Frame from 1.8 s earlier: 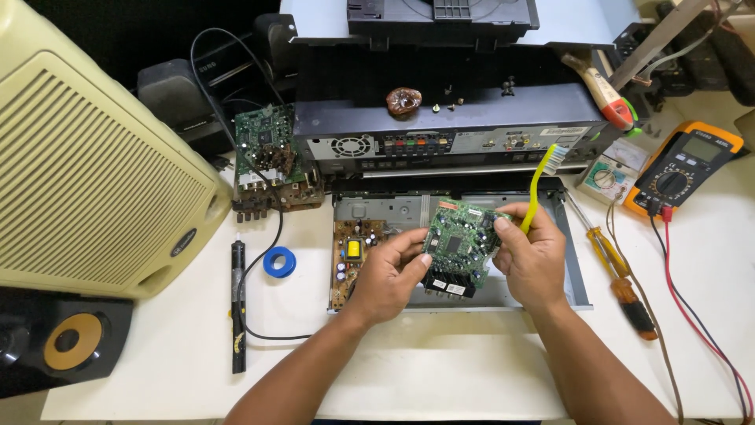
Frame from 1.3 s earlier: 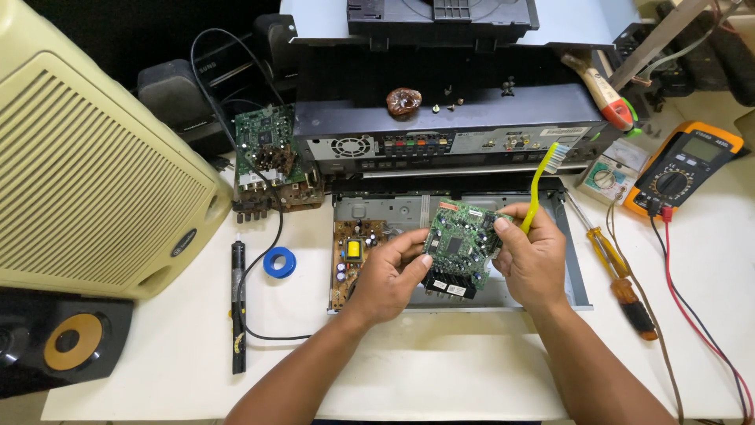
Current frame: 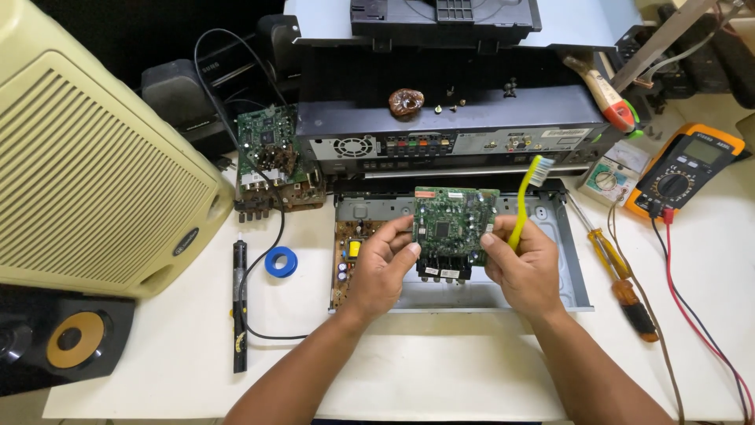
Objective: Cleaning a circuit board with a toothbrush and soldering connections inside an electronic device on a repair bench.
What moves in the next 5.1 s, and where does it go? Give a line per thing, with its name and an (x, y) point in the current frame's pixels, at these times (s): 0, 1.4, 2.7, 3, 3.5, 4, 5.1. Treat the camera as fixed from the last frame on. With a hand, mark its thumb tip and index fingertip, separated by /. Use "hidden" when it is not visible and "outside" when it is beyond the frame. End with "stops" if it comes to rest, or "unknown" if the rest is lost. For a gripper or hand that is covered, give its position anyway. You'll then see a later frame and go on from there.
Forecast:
green circuit board: (453, 230) (431, 229) (415, 224) (409, 217) (381, 201) (399, 213) (430, 249)
yellow-green toothbrush: (521, 213) (504, 250) (498, 229) (524, 201) (422, 284) (483, 265) (513, 207)
left hand: (409, 246)/(411, 216) (414, 248)/(408, 205) (386, 233)/(380, 187) (378, 226)/(369, 185) (352, 219)/(336, 178) (361, 217)/(355, 185) (396, 235)/(403, 211)
right hand: (488, 241)/(490, 231) (507, 253)/(501, 263) (507, 240)/(502, 231) (524, 211)/(533, 214) (423, 278)/(404, 268) (464, 279)/(465, 262) (517, 216)/(522, 215)

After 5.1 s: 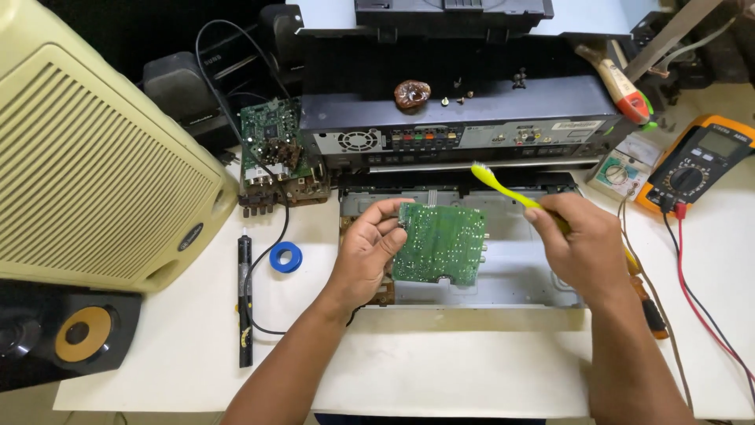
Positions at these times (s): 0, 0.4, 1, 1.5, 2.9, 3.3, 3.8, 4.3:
green circuit board: (439, 244) (432, 247) (456, 256) (457, 266) stops
yellow-green toothbrush: (525, 202) (519, 232) (580, 246) stops
left hand: (405, 230)/(411, 205) (399, 220)/(408, 207) (425, 245)/(418, 210) (431, 262)/(421, 221) (429, 269)/(425, 241) (435, 272)/(433, 237) (432, 276)/(438, 239) (430, 276)/(440, 243)
right hand: (528, 212)/(534, 210) (526, 237)/(535, 224) (496, 234)/(486, 227) (496, 240)/(485, 237) (492, 254)/(486, 228) (490, 275)/(486, 233) stops

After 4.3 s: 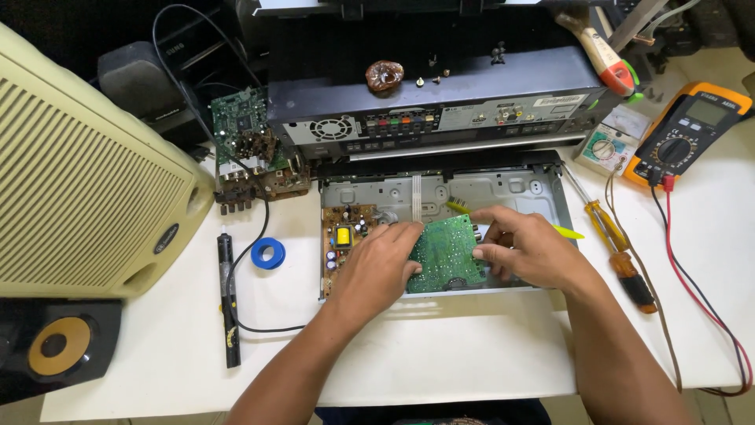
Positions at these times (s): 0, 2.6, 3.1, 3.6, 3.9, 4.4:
blue solder wire spool: (268, 254) (268, 254) (268, 254) (275, 255) (278, 245) (388, 237)
wooden-handled soldering iron: hidden hidden hidden (661, 252) (611, 242) (616, 273)
left hand: (414, 266)/(422, 231) (417, 263)/(420, 234) (408, 280)/(411, 256) (275, 269)/(278, 232) (288, 255)/(281, 223) (387, 243)/(390, 206)

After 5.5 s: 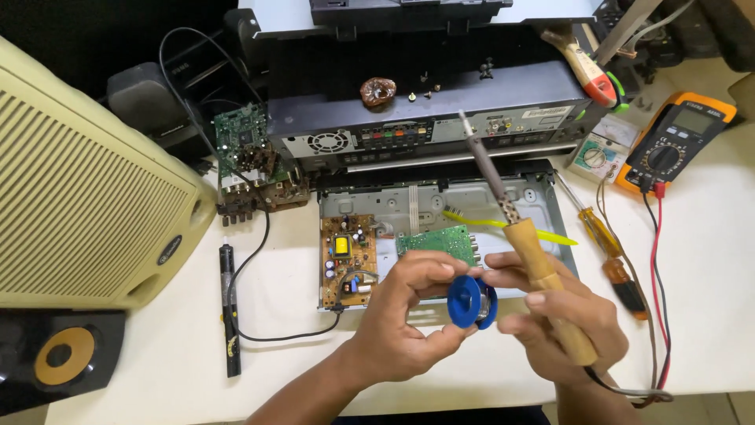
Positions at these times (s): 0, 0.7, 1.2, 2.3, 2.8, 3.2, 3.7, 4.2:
blue solder wire spool: (472, 302) (450, 309) (442, 322) (330, 231) (331, 230) (308, 195) (342, 145) (312, 142)
wooden-handled soldering iron: (521, 236) (526, 240) (526, 244) (515, 132) (542, 133) (563, 135) (589, 137) (632, 144)
left hand: (472, 325)/(450, 273) (462, 315)/(476, 291) (476, 317)/(467, 314) (357, 210)/(353, 213) (356, 205)/(355, 212) (329, 170)/(333, 178) (374, 134)/(368, 146) (336, 113)/(334, 124)
right hand: (506, 329)/(532, 301) (503, 311)/(534, 307) (504, 318)/(536, 314) (594, 146)/(576, 136) unknown

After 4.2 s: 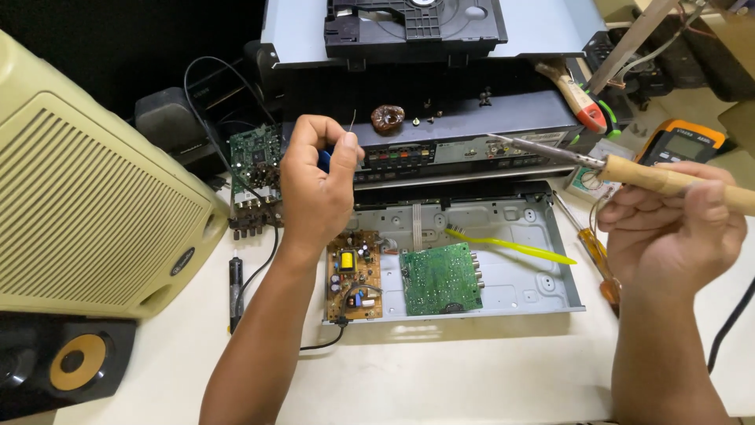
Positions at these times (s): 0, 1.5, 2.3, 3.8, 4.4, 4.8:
blue solder wire spool: (324, 161) hidden hidden (430, 181) (428, 188) (472, 165)
wooden-handled soldering iron: (618, 169) (719, 225) (705, 218) (666, 160) (656, 135) (658, 134)
amber lump of rosin flux: (387, 118) (481, 135) (547, 117) (546, 111) stops
left hand: (347, 136)/(345, 146) (486, 151)/(473, 129) (540, 129)/(533, 113) (470, 172)/(452, 165) (449, 175)/(440, 181) (491, 156)/(482, 161)
right hand: (710, 181)/(667, 173) outside outside/(740, 245) outside/(729, 175) (749, 137)/(729, 149) (750, 133)/(725, 147)

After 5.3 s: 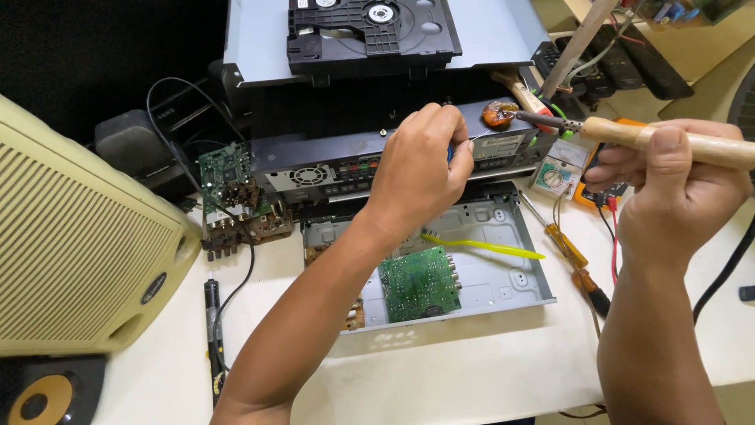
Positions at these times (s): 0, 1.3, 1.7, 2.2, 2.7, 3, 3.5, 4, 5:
left hand: (463, 144)/(456, 149) (468, 149)/(461, 152) (470, 148)/(463, 153) (479, 151)/(472, 153) (482, 161)/(479, 164) (483, 163)/(479, 166) (482, 164)/(478, 166) (482, 165)/(477, 169) (481, 108)/(478, 119)
right hand: (669, 123)/(653, 139) (665, 130)/(656, 139) (663, 130)/(658, 135) (661, 126)/(660, 135) (660, 122)/(657, 136) (659, 123)/(657, 136) (663, 130)/(660, 140) (656, 129)/(653, 137) (651, 137)/(654, 142)

